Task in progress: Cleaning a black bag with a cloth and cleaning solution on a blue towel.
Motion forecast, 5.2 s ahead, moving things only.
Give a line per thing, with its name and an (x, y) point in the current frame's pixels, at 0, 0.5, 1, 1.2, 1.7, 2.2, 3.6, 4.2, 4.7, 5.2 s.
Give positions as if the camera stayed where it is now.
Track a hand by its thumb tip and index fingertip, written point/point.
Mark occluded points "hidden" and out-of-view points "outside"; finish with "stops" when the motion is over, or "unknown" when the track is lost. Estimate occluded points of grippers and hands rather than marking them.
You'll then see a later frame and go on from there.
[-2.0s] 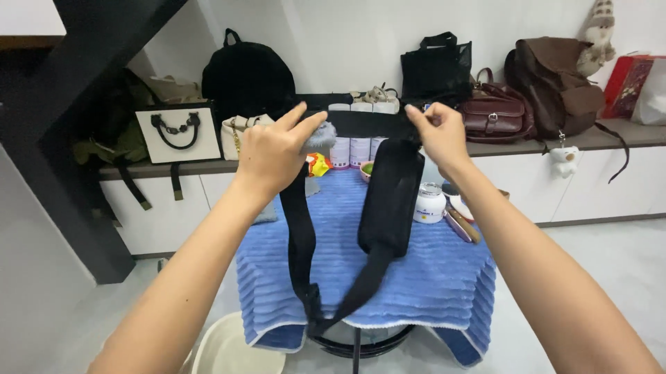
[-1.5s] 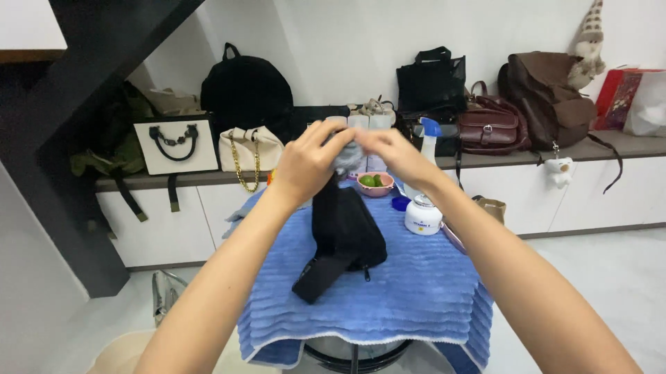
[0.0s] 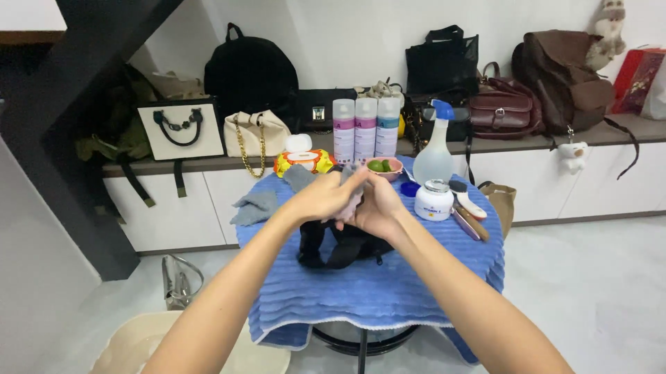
black belt bag with strap: (343, 241) (352, 243) (353, 222) (359, 234) (362, 233) (360, 231) (353, 234) (368, 225) (368, 228) (368, 221)
small grey cleaning cloth: (352, 189) (379, 192) (406, 195) (393, 179) (381, 171) (373, 204) (358, 177) (362, 214) (385, 211) (353, 181)
left hand: (368, 173)/(358, 211) (403, 178)/(391, 150) (399, 205)/(409, 176) (384, 181)/(390, 172) (372, 173)/(377, 166) (373, 215)/(376, 206) (366, 183)/(360, 174) (377, 210)/(375, 203) (392, 218)/(402, 207) (361, 186)/(366, 174)
right hand: (356, 163)/(335, 180) (376, 155)/(354, 152) (386, 160)/(376, 159) (392, 163)/(384, 162) (394, 170)/(391, 157) (390, 165)/(392, 151) (391, 161)/(365, 159) (422, 147)/(415, 112) (407, 127)/(412, 136) (370, 124)/(357, 120)

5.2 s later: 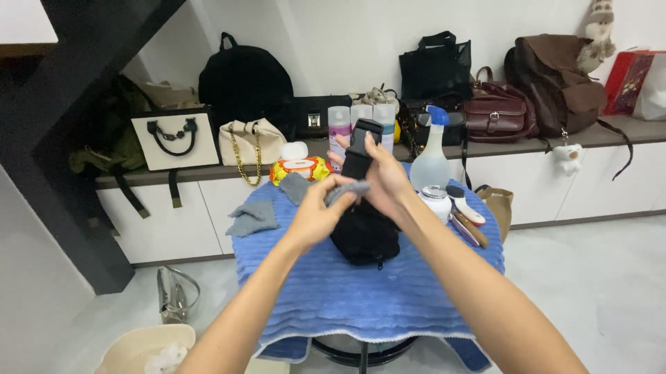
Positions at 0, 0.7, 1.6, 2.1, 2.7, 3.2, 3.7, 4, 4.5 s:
black belt bag with strap: (364, 231) (362, 241) (363, 228) (366, 237) (359, 230) (365, 232) (364, 233) (364, 233) (351, 223)
small grey cleaning cloth: (348, 191) (371, 180) (363, 196) (359, 205) (326, 139) (337, 200) (349, 219) (356, 201) (321, 194)
left hand: (356, 196)/(361, 184) (369, 182)/(373, 172) (361, 223)/(366, 220) (384, 208)/(366, 181) (344, 151)/(334, 133) (335, 210)/(336, 199) (347, 221)/(349, 221) (353, 198)/(354, 196) (318, 185)/(312, 184)
right hand: (364, 134)/(351, 130) (372, 146)/(360, 153) (377, 158)/(372, 170) (370, 131)/(374, 165) (394, 121)/(381, 119) (368, 215)/(370, 217) (365, 214)/(365, 212) (367, 216)/(367, 208) (354, 254)/(352, 211)

